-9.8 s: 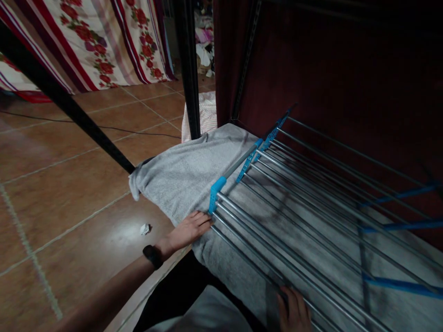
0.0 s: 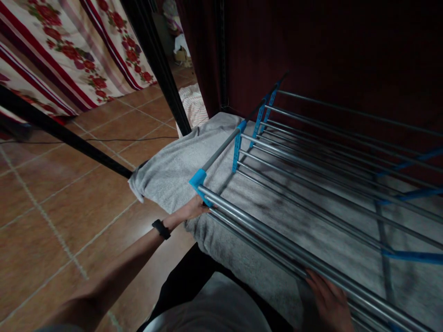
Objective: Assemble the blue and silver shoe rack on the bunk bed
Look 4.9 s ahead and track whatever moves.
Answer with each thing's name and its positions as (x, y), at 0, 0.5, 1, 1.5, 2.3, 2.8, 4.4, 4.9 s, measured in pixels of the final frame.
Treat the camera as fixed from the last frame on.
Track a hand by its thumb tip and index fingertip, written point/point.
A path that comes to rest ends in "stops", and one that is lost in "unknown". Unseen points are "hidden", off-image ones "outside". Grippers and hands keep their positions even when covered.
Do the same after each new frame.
silver metal rod: (280, 261) (281, 262) (282, 262) (282, 263) (282, 262) (273, 257) (263, 236) (273, 252)
left hand: (216, 210)/(215, 210) (215, 212)/(215, 209) (216, 212)/(216, 209) (215, 211)/(215, 209) (215, 211)/(215, 209) (208, 209)/(207, 206) unknown

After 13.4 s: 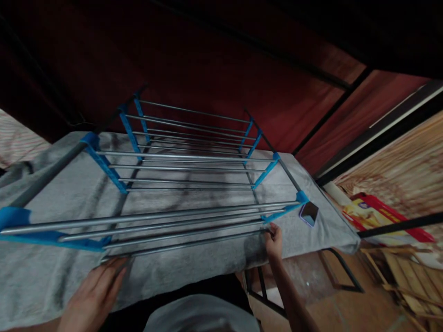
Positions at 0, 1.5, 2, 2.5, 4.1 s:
silver metal rod: (190, 244) hidden (213, 227) stops
right hand: (266, 234)/(270, 225) (282, 232)/(277, 227) (267, 190)/(264, 186) (252, 189)/(251, 185) (252, 185)/(250, 183)

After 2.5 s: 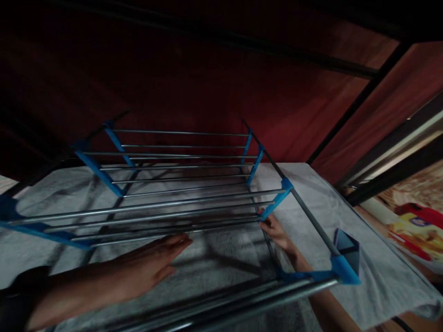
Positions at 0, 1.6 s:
left hand: (166, 266)/(187, 245) (252, 217)/(260, 211)

